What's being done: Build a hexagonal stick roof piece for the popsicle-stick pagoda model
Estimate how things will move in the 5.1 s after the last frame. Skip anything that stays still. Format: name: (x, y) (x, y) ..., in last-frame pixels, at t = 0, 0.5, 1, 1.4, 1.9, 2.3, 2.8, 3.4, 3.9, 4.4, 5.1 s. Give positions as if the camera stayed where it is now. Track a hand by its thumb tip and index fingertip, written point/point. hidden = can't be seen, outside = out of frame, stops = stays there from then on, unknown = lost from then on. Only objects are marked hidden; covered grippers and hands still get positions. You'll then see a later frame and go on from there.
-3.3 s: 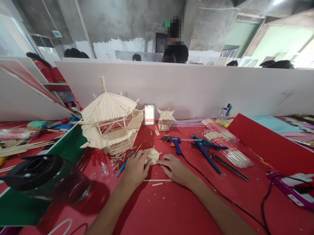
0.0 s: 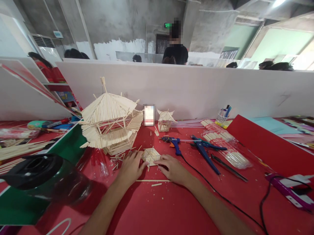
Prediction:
short wooden stick: (138, 149) (138, 149) (138, 149) (139, 152) (145, 147) (154, 156) (160, 153) (160, 153) (156, 160) (157, 163) (156, 163)
left hand: (146, 161)/(144, 154) (137, 158)/(141, 152) (129, 157)/(131, 153) (126, 159)/(131, 150) (136, 156)/(140, 155) (147, 160)/(151, 159) (145, 157)/(147, 157) (144, 156)/(146, 157) (147, 159)/(150, 159) (141, 162)/(151, 157) (142, 162)/(152, 156)
right hand: (159, 166)/(153, 164) (159, 166)/(152, 164) (161, 162)/(155, 160) (161, 162)/(156, 160) (161, 159)/(159, 148) (163, 157)/(160, 158) (168, 152)/(166, 154) (168, 153)/(166, 155) (162, 159)/(160, 161) (164, 160)/(163, 162) (163, 161)/(162, 163)

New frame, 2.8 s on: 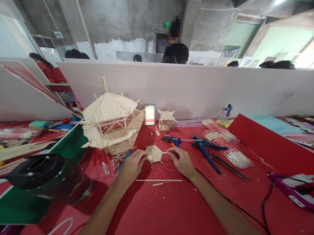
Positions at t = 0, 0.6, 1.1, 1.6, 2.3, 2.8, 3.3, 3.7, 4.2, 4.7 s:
short wooden stick: (161, 153) (161, 153) (157, 160) (158, 163) (157, 163) (156, 163) (156, 164) (156, 164) (156, 164) (154, 165)
left hand: (146, 157)/(148, 157) (145, 156)/(147, 157) (148, 159)/(151, 159) (142, 162)/(152, 156) (143, 162)/(153, 155) (142, 162)/(153, 156) (141, 162)/(152, 156) (145, 161)/(152, 158) (150, 160)/(151, 158) (142, 160)/(147, 161)
right hand: (169, 152)/(167, 153) (169, 153)/(167, 154) (163, 159)/(161, 161) (165, 160)/(164, 162) (164, 160)/(163, 163) (164, 162)/(163, 164) (163, 162)/(160, 164) (164, 163)/(161, 165) (163, 163)/(161, 165) (160, 164)/(159, 166)

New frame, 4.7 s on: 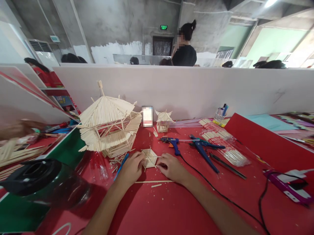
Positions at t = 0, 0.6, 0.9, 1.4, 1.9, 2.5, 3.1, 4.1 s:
blue marker pen: (122, 166) (122, 166) (122, 166) (122, 166) (127, 157) (135, 152) (157, 164) (170, 157)
left hand: (141, 162)/(146, 162) (146, 163)/(146, 162) (147, 164)/(146, 162) (144, 162)/(146, 159) (121, 162)/(123, 157) (133, 158)/(136, 153) (150, 169)/(151, 171) (138, 162)/(140, 162)
right hand: (158, 166)/(157, 167) (158, 166)/(157, 167) (158, 166)/(157, 167) (157, 167)/(156, 168) (159, 164)/(157, 166) (159, 162)/(157, 163) (156, 164)/(157, 163) (164, 153)/(161, 157)

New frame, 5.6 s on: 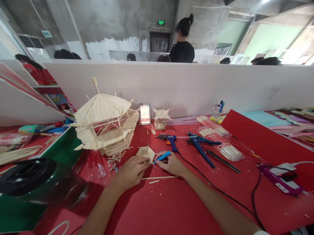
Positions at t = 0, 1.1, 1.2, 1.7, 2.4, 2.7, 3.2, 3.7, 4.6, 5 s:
blue marker pen: (162, 157) (163, 155) (163, 154) (162, 155) (158, 159) (159, 159) (156, 161) (153, 158) (147, 162) (127, 149)
left hand: (142, 168)/(152, 165) (114, 171)/(126, 167) (113, 171)/(124, 167) (122, 171)/(126, 170) (143, 163)/(149, 158) (145, 164)/(151, 160) (147, 164)/(153, 162) (144, 161)/(149, 160) (145, 163)/(146, 166) (127, 155)/(128, 149)

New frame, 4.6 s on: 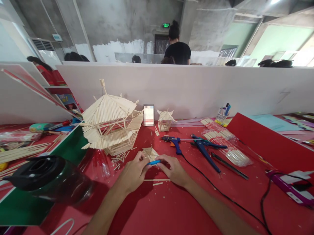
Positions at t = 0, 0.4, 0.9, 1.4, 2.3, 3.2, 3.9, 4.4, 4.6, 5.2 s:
blue marker pen: (155, 163) (134, 149) (131, 154) (127, 159) stops
dark blue cutting pliers: (205, 148) (205, 148) (205, 148) (205, 148) (205, 148) (203, 146) (214, 134) (167, 157) (162, 157) (159, 158)
short wooden stick: (156, 164) (156, 164) (155, 165) (155, 164) (155, 170) (151, 149) (149, 145) (152, 145) (153, 146) (153, 148)
left hand: (149, 164)/(150, 167) (131, 155)/(132, 150) (131, 159)/(137, 153) (136, 165)/(149, 163) (153, 175)/(158, 170) (150, 163)/(151, 154) (150, 161)/(150, 150) (151, 163)/(153, 151) (151, 165)/(154, 153) (152, 166)/(154, 154)
right hand: (157, 164)/(154, 161) (162, 159)/(160, 159) (160, 165)/(160, 166) (161, 162)/(161, 164) (159, 164)/(157, 165) (198, 150)/(205, 138) (210, 136)/(219, 131) (171, 163)/(166, 157) (165, 162)/(164, 159) (163, 164)/(161, 162)

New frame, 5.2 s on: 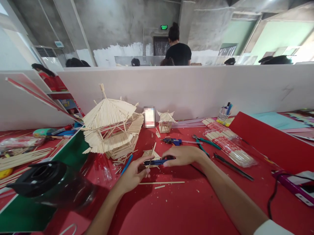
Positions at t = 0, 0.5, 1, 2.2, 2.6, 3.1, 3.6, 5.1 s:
dark blue cutting pliers: (160, 161) (159, 162) (160, 161) (159, 163) (154, 164) (153, 164) stops
left hand: (153, 169)/(155, 157) (153, 168)/(156, 157) (153, 168)/(155, 157) (148, 170)/(155, 160) (144, 172)/(152, 160) (143, 172)/(151, 159) stops
right hand: (164, 166)/(163, 165) (164, 167)/(162, 166) (164, 167)/(163, 165) (162, 169)/(162, 166) (159, 166)/(161, 166) (158, 166)/(161, 166) (158, 166)/(160, 165) (155, 168)/(161, 166)

